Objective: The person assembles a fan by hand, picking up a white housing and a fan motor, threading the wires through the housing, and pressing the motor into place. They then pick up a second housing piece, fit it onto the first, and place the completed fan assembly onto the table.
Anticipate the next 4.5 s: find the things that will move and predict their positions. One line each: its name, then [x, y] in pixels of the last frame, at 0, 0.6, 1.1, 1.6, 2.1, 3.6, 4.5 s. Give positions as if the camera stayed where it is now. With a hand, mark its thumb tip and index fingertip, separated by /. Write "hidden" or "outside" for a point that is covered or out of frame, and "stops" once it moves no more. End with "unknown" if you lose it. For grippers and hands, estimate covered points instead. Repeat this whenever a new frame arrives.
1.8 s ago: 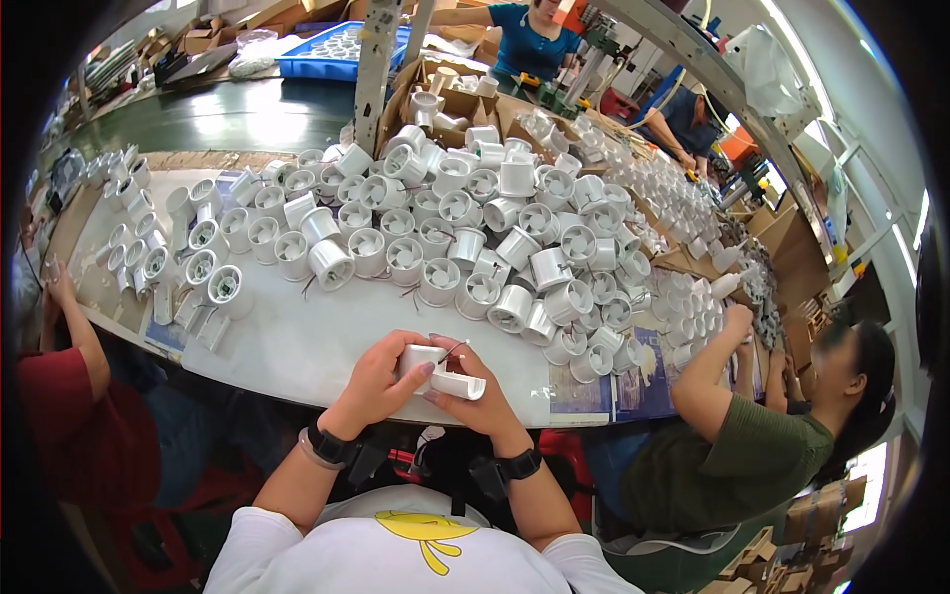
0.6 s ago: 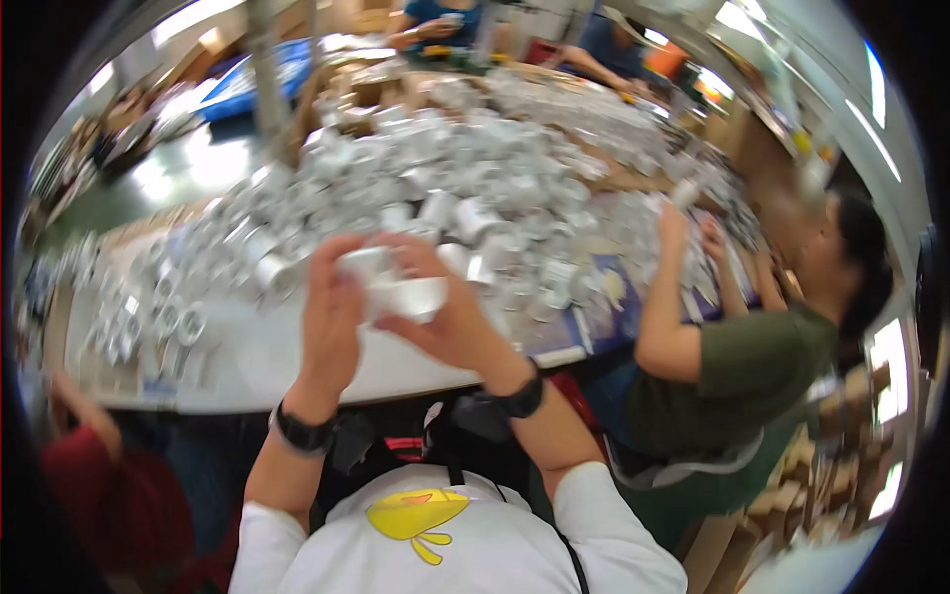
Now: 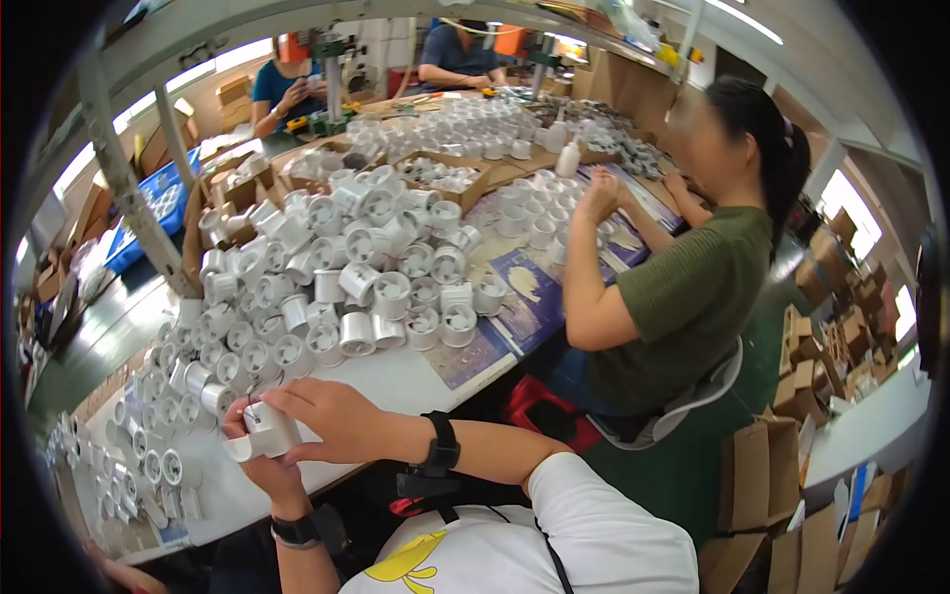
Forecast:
white handheld fan assembly: [270, 426] [285, 406] [298, 423] [269, 419] [267, 437] [316, 408] [103, 447]
left hand: [228, 429]/[246, 400] [261, 423]/[259, 387] [304, 423]/[287, 404] [288, 409]/[265, 369] [268, 421]/[273, 375] [296, 439]/[316, 425] [123, 482]/[124, 470]
right hand: [299, 460]/[268, 397] [285, 426]/[261, 374] [301, 410]/[280, 395] [299, 358]/[271, 360] [304, 435]/[278, 382] [349, 416]/[315, 373] [353, 411]/[342, 407]

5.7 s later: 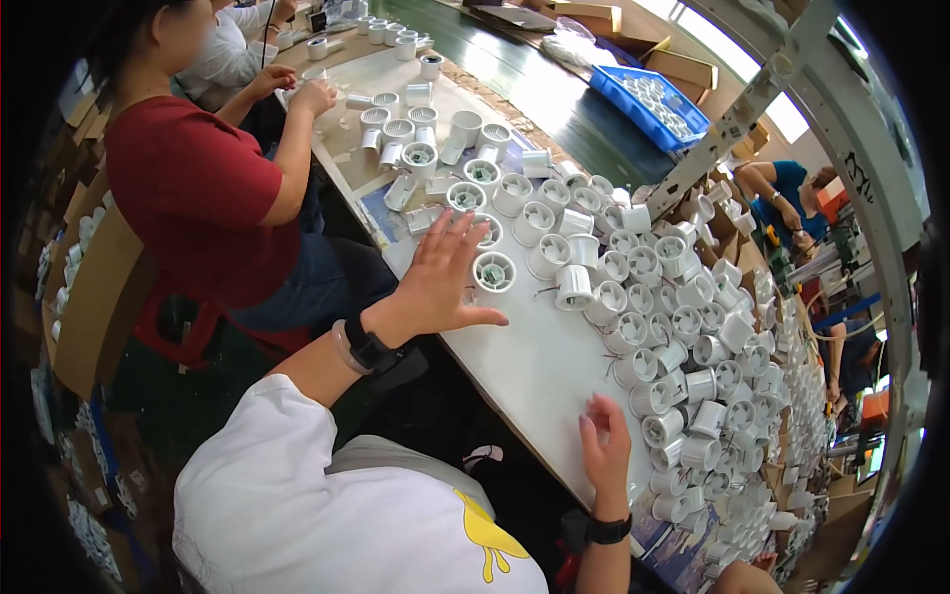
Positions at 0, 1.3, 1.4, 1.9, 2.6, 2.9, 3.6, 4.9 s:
white fan housing with grille and handle: [396, 137] [388, 123] [384, 122] [522, 259] [546, 381] [504, 373] [558, 323] [616, 376]
white fan housing with grille and handle: [374, 122] [355, 110] [351, 109] [523, 212] [565, 340] [528, 334] [554, 286] [553, 291]
white cylindrical fan motor with wires: [574, 288] [574, 288] [574, 288] [574, 288] [574, 288] [555, 302] [649, 403] [634, 407]
left hand: [490, 283]/[480, 225] [383, 155]/[368, 142] [383, 153]/[370, 139] [490, 294]/[497, 245] [505, 395]/[532, 364] [460, 385]/[491, 355] [522, 334]/[533, 306] [643, 395]/[655, 387]
right hand: [583, 418]/[593, 398] [461, 282]/[471, 227] [462, 278]/[473, 224] [486, 300]/[490, 257] [591, 365]/[601, 350] [565, 292]/[588, 290] [620, 417]/[666, 381] [670, 462]/[695, 420]

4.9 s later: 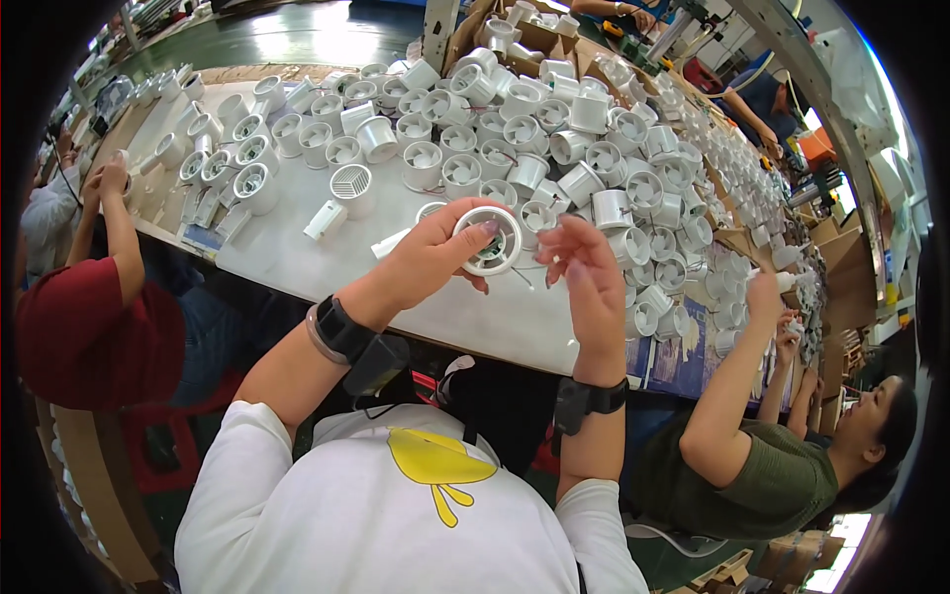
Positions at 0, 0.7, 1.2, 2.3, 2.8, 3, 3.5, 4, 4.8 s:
white fan housing with grille and handle: [432, 217] [432, 217] [425, 218] [449, 232] [456, 235] [454, 236] [450, 230] stops
white cylindrical fan motor with wires: [487, 241] [506, 268] [471, 281] stops
left hand: [486, 223]/[505, 208] [433, 232]/[407, 179] [443, 249]/[419, 192] [421, 225]/[450, 229] [426, 229]/[451, 230] [426, 224]/[451, 235] [427, 214]/[445, 222] [435, 254]/[445, 221] [432, 256]/[440, 218]
right hand: [561, 275]/[571, 216] [500, 281]/[510, 239] [528, 290]/[557, 260] [478, 276]/[477, 268] [460, 264]/[456, 258] [456, 266]/[452, 261] [455, 273]/[450, 260] [462, 265]/[460, 248] [462, 259]/[456, 250]

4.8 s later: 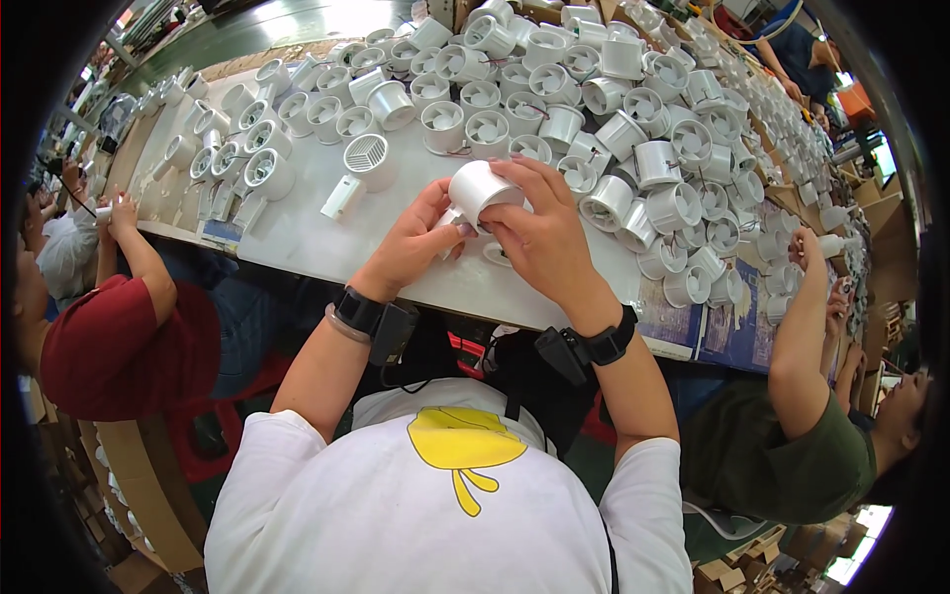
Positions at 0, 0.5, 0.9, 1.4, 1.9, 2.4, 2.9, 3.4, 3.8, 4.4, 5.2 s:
white fan housing with grille and handle: [484, 193] [477, 195] [483, 186] [507, 184] [518, 217] [530, 252] [519, 242] [538, 219] [537, 220] [532, 223] [546, 237]
white cylindrical fan motor with wires: [496, 254] [496, 254] [519, 240] [550, 223] [511, 224] [509, 256] [508, 237] [543, 209] [543, 211] [537, 206] [548, 215]
left hand: [463, 226]/[470, 183] [460, 227]/[471, 189] [463, 213]/[473, 188] [488, 216]/[493, 190] [504, 230]/[522, 224] [505, 250]/[521, 260] [503, 242]/[520, 250] [510, 241]/[507, 225] [512, 238]/[505, 226] [513, 242]/[503, 231] [500, 250]/[493, 243]
right hand: [496, 227]/[489, 218] [490, 232]/[479, 222] [489, 239]/[487, 206] [567, 244]/[579, 196] [556, 235]/[541, 178] [559, 274]/[513, 241] [559, 274]/[520, 199] [550, 253]/[542, 175] [547, 243]/[540, 170] [555, 233]/[546, 164] [552, 241]/[548, 172]

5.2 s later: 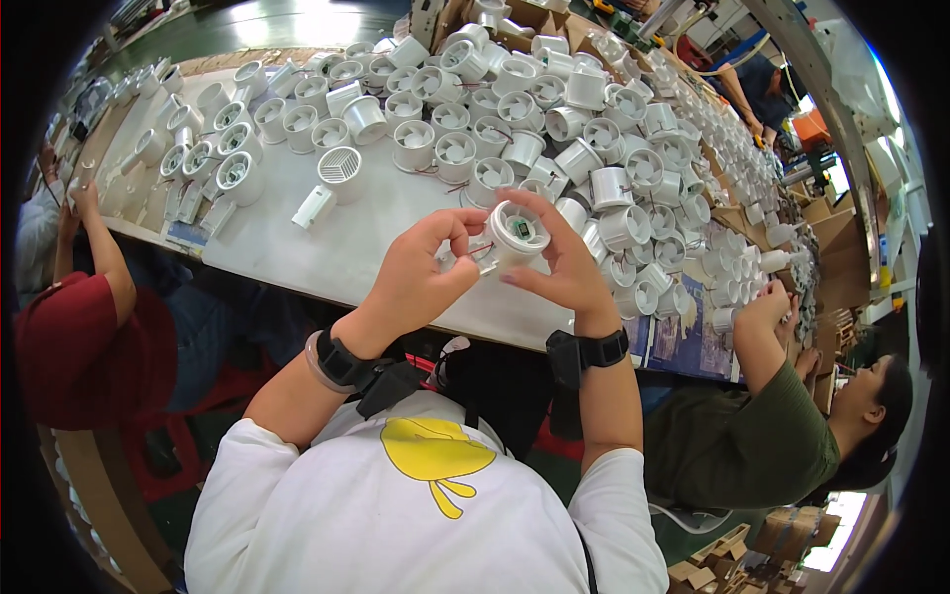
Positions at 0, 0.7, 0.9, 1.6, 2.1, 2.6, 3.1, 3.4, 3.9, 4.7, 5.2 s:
white fan housing with grille and handle: [509, 251] [495, 263] [489, 264] [485, 262] [455, 232] [464, 258] [453, 274] [453, 288] [446, 282] [456, 265] [463, 265]
white cylindrical fan motor with wires: [518, 230] [503, 240] [500, 239] [492, 235] [459, 211] [464, 231] hidden hidden hidden hidden hidden
left hand: [466, 263]/[460, 256] [476, 226]/[504, 230] [471, 223]/[502, 235] [463, 216]/[492, 219] [443, 198]/[456, 187] [483, 305]/[472, 214] [474, 314]/[479, 235] [473, 325]/[488, 264] [473, 317]/[479, 252] [487, 305]/[479, 226] [483, 299]/[477, 225]
right hand: [515, 255]/[513, 192] [505, 263]/[483, 213] [500, 240]/[468, 224] [497, 241]/[471, 227] [498, 260]/[494, 258] [507, 231]/[501, 229] [506, 233]/[506, 229] [495, 231]/[496, 221] [485, 267]/[481, 255] [476, 246]/[480, 240] [506, 231]/[497, 218]

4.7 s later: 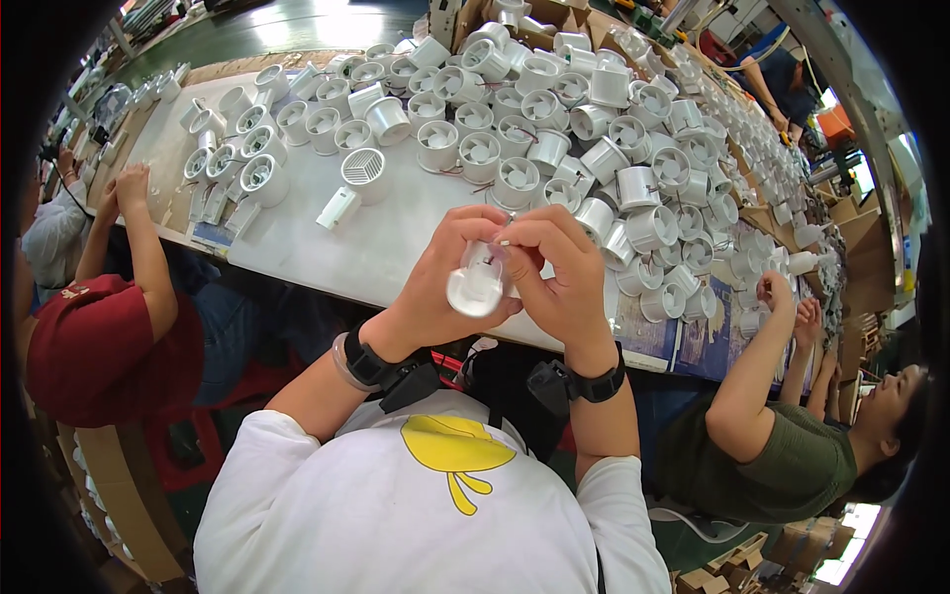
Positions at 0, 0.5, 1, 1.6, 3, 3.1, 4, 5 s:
left hand: [512, 308]/[504, 229] [508, 302]/[501, 227] [514, 307]/[476, 195] [512, 298]/[476, 198] [510, 289]/[489, 236] [508, 289]/[493, 238] [507, 286]/[491, 225] [515, 290]/[474, 191]
right hand: [501, 249]/[504, 242] [531, 234]/[522, 220] [508, 240]/[481, 247] [499, 240]/[482, 241] [511, 222]/[502, 219] [512, 223]/[503, 219] [502, 236]/[507, 232] [506, 235]/[483, 241]

